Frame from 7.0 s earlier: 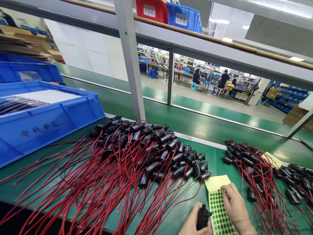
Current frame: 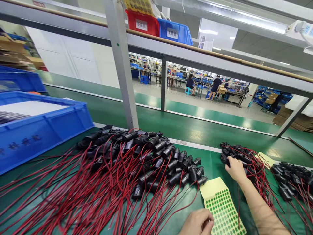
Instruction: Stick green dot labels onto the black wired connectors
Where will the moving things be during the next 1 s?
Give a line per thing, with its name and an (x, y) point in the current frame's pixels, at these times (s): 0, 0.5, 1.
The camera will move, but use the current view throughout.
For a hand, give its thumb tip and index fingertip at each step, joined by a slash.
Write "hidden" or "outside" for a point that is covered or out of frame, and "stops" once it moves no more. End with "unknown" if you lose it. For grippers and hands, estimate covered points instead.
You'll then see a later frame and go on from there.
black connector with red wires: (227, 161) (224, 222) (202, 208)
left hand: (211, 225)/(211, 227) outside/(219, 207) (206, 211)/(207, 208)
right hand: (226, 162)/(227, 160) (229, 226)/(224, 204) (223, 197)/(220, 202)

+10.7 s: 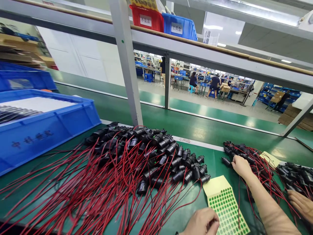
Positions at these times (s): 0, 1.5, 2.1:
black connector with red wires: (234, 159) (201, 208) (206, 222)
left hand: (215, 228)/(218, 229) (205, 209)/(207, 210) (211, 233)/(208, 220)
right hand: (231, 163)/(233, 161) (226, 208)/(223, 211) (223, 191)/(222, 197)

